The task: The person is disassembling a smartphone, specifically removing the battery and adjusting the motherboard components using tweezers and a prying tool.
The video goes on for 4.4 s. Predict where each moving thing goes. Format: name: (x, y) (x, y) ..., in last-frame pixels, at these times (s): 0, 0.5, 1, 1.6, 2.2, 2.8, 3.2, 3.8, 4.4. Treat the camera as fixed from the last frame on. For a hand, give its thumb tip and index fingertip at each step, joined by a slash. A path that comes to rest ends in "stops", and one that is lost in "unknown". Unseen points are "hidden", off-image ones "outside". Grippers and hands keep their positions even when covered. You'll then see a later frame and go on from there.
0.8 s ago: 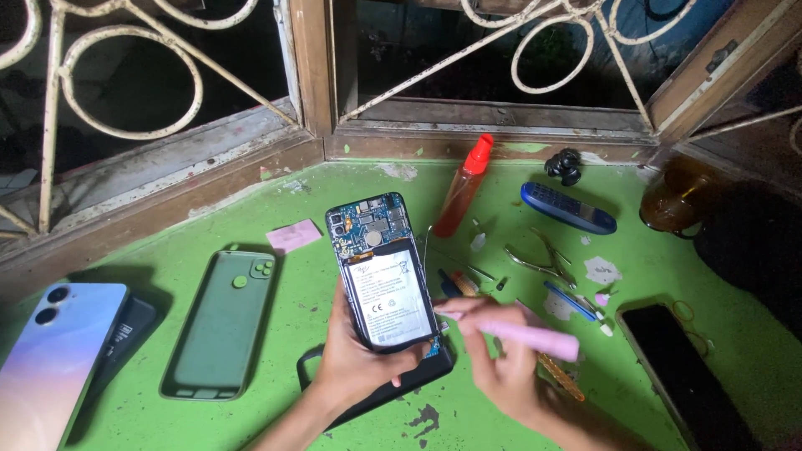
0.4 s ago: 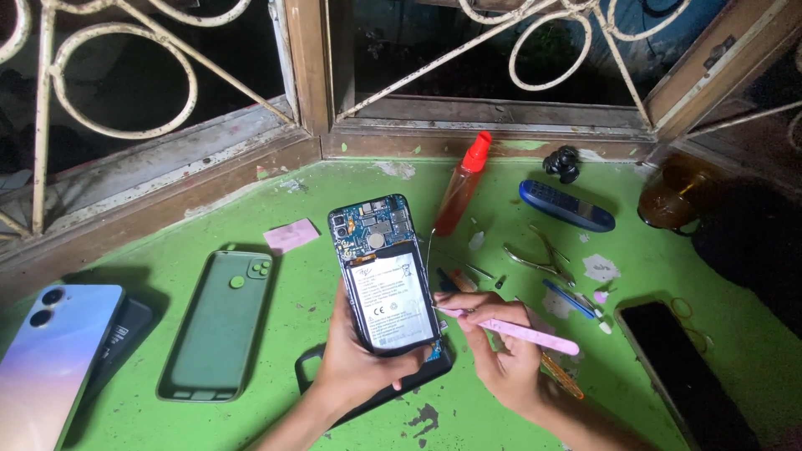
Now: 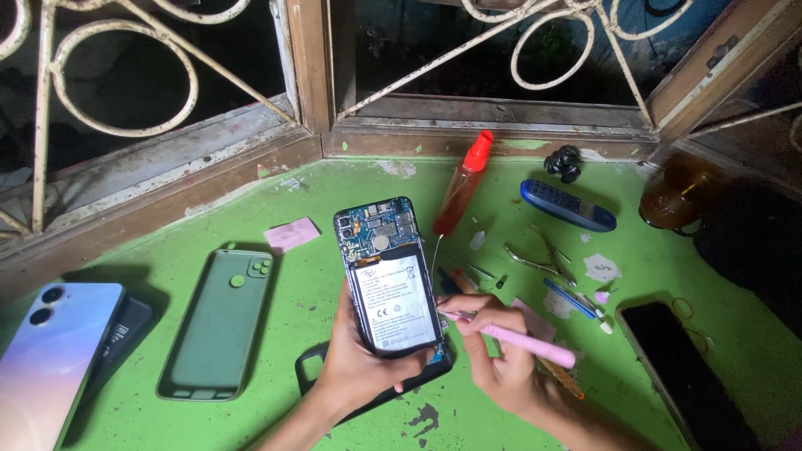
left hand: (429, 354)/(393, 278) (429, 358)/(393, 278) (434, 360)/(399, 284) (433, 363)/(397, 285) (434, 363)/(399, 283) (433, 365)/(398, 283) (435, 364)/(400, 284) (434, 366)/(398, 283) (434, 370)/(403, 284)

